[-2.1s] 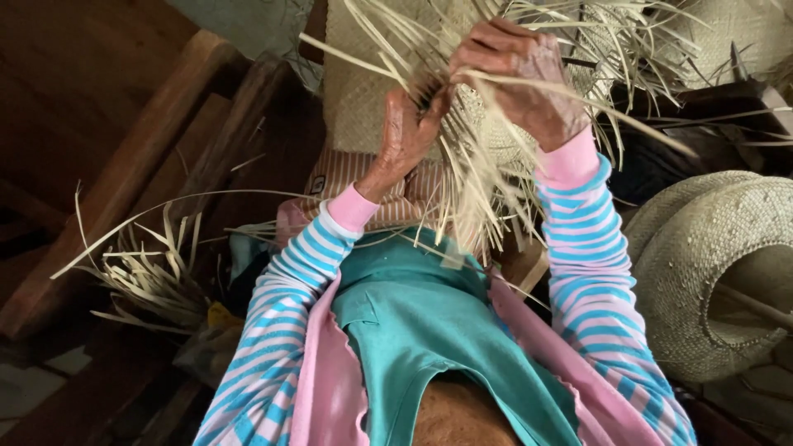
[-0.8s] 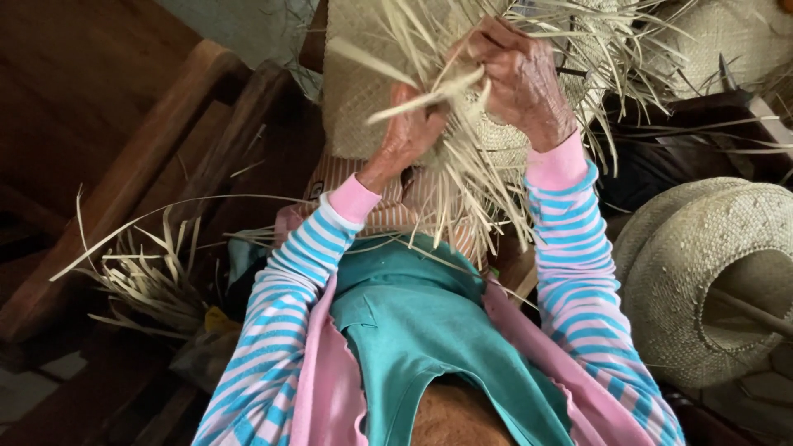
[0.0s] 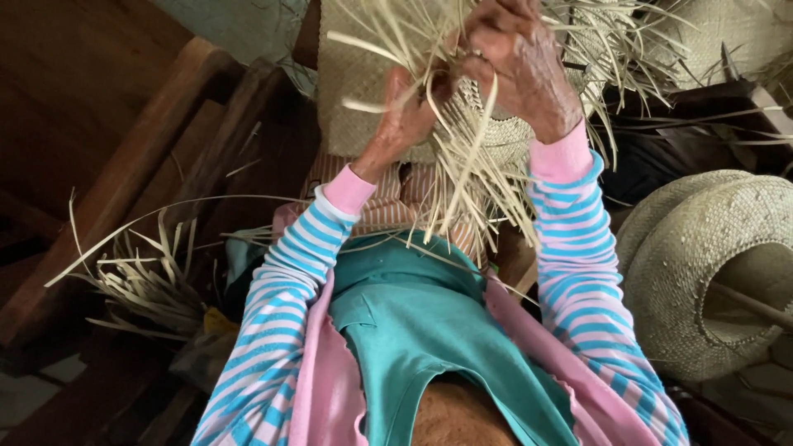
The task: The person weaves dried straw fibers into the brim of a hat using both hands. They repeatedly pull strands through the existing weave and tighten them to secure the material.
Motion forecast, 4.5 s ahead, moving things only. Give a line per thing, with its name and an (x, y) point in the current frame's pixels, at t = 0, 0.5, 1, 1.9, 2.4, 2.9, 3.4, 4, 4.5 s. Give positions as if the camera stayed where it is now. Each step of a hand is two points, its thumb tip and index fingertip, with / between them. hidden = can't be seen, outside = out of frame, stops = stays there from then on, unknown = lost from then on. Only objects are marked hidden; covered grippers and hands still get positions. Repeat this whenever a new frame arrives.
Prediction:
partly woven straw hat: (496, 105) (495, 107) (498, 100) (499, 98) (500, 106) (499, 104) (497, 103) (534, 76) (537, 91)
left hand: (447, 78)/(440, 68) (454, 73)/(453, 89) (454, 64)/(447, 85) (456, 63)/(467, 75) (454, 65)/(457, 80) (451, 64)/(456, 70) (461, 66)/(457, 66) (487, 84)/(470, 85) (452, 102)/(439, 97)
right hand: (448, 54)/(460, 51) (449, 43)/(470, 44) (466, 80)/(474, 71) (480, 62)/(476, 66) (465, 40)/(463, 24) (453, 42)/(468, 49) (465, 52)/(471, 63) (456, 147)/(458, 141) (456, 194)/(459, 192)

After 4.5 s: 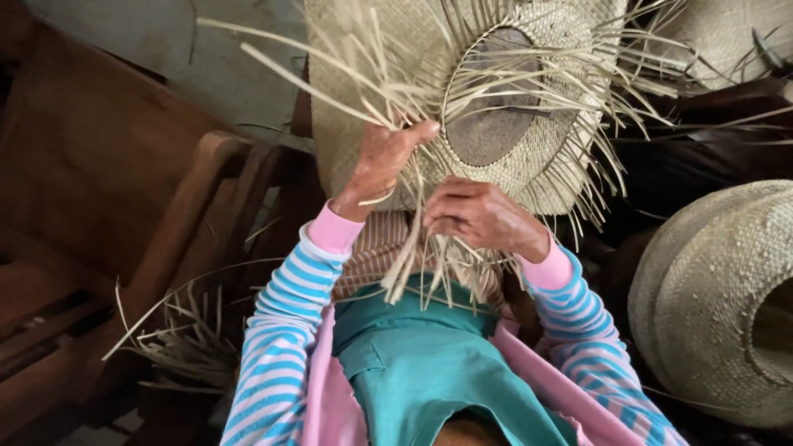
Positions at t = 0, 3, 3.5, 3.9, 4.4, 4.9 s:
partly woven straw hat: (502, 118) (526, 151) (529, 145) (520, 153) (498, 145) (485, 139)
left hand: (430, 136)/(420, 131) (461, 143)/(457, 144) (466, 147)/(461, 133) (450, 150)/(448, 156) (417, 159)/(407, 183) (410, 180)/(406, 187)
right hand: (426, 227)/(432, 224) (453, 206)/(452, 194) (458, 180)/(462, 142) (429, 185)/(426, 184) (380, 240)/(372, 237) (417, 160)/(406, 169)

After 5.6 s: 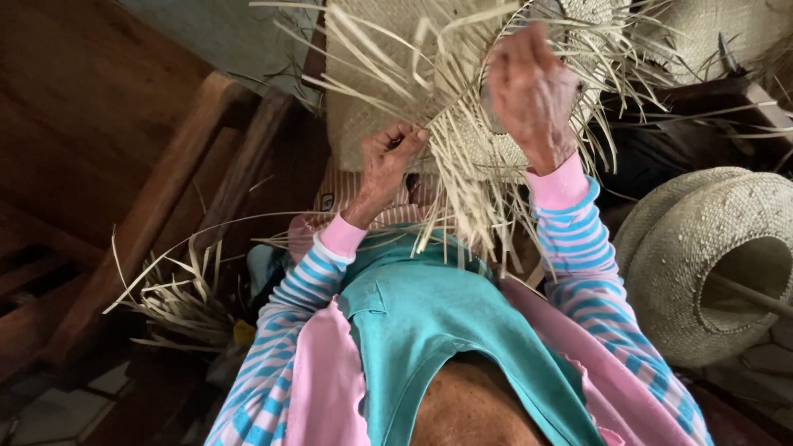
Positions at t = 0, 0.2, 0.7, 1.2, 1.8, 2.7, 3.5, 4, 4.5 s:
partly woven straw hat: (496, 99) (495, 102) (491, 111) (502, 97) (496, 97) (500, 99) (508, 78) (509, 86) (518, 85)
left hand: (423, 133)/(412, 149) (423, 132)/(416, 145) (417, 135)/(420, 145) (417, 137)/(418, 143) (394, 130)/(399, 137) (419, 138)/(418, 133) (416, 131)/(413, 131) (408, 133)/(412, 140) (412, 137)/(419, 126)
right hand: (500, 53)/(501, 61) (499, 81)/(482, 69) (493, 69)/(488, 49) (418, 115)/(417, 130) (444, 99)/(438, 112) (422, 110)/(423, 114) (407, 125)/(418, 121) (422, 126)/(429, 122) (407, 117)/(424, 111)

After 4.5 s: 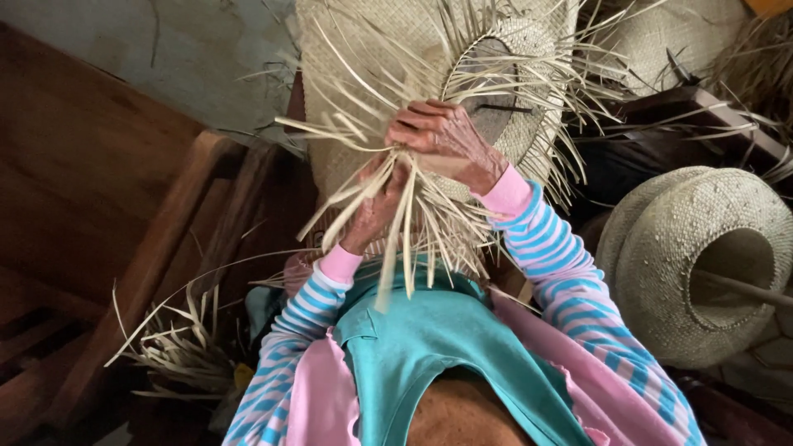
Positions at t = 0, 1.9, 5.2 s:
partly woven straw hat: (483, 111) (471, 106) (472, 127)
left hand: (396, 166)/(401, 157) (405, 141)/(411, 136) (417, 132)/(420, 117)
right hand: (387, 148)/(403, 142) (452, 107)/(447, 120) (421, 129)/(424, 123)

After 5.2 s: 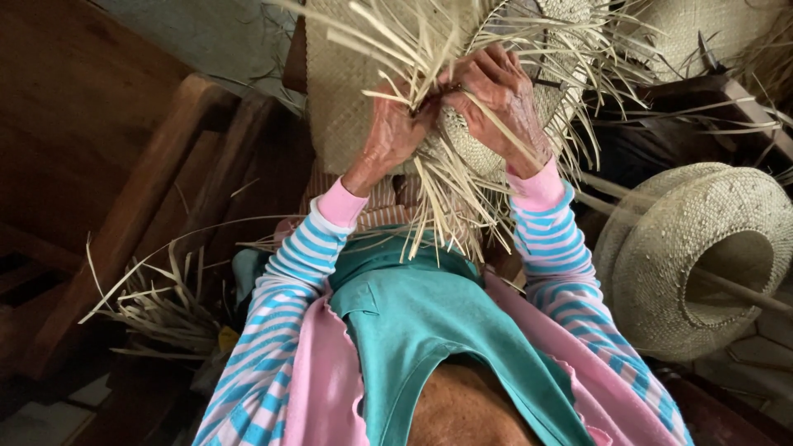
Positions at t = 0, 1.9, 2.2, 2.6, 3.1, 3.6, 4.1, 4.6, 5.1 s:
left hand: (432, 94)/(439, 76) (438, 84)/(436, 98) (445, 77)/(438, 96) (451, 80)/(436, 99) (450, 81)/(446, 89) (455, 71)/(451, 84) (449, 80)/(447, 86) (452, 70)/(438, 93) (458, 77)/(435, 93)
right hand: (440, 90)/(443, 84) (451, 52)/(472, 72) (452, 76)/(466, 81) (449, 54)/(466, 58) (467, 61)/(467, 59) (483, 92)/(474, 103) (494, 65)/(491, 75) (488, 42)/(495, 53) outside

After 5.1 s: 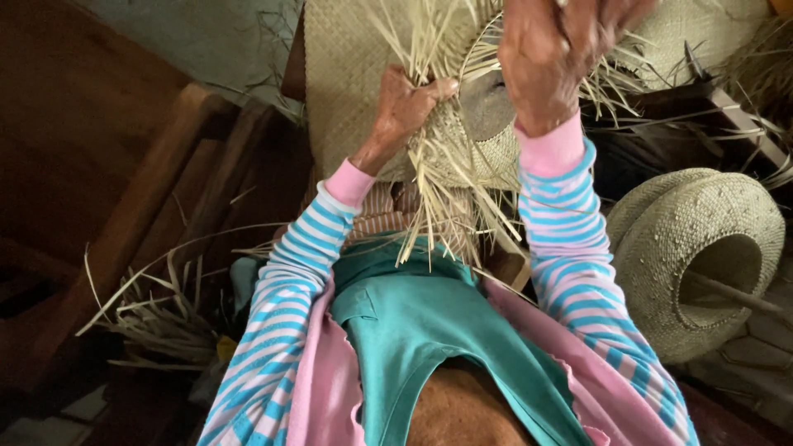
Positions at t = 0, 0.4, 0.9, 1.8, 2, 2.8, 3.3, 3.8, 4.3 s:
partly woven straw hat: (493, 99) (512, 92) (508, 89) (506, 91) (501, 94) (485, 103) (469, 105) (478, 93) (478, 88)
left hand: (452, 81)/(430, 97) (444, 78)/(412, 98) (445, 76)/(450, 79) (405, 109)/(394, 105) (387, 130)/(372, 130) (388, 130)/(385, 142) (381, 126)/(376, 144) (374, 138)/(369, 136) (376, 122)/(382, 140)
right hand: outside (448, 165)/(433, 171) (439, 105)/(448, 65) (353, 193)/(362, 188) (339, 197)/(349, 194) (398, 116)/(400, 110) (465, 126)/(428, 88) (428, 57)/(438, 82) (452, 55)/(456, 66)

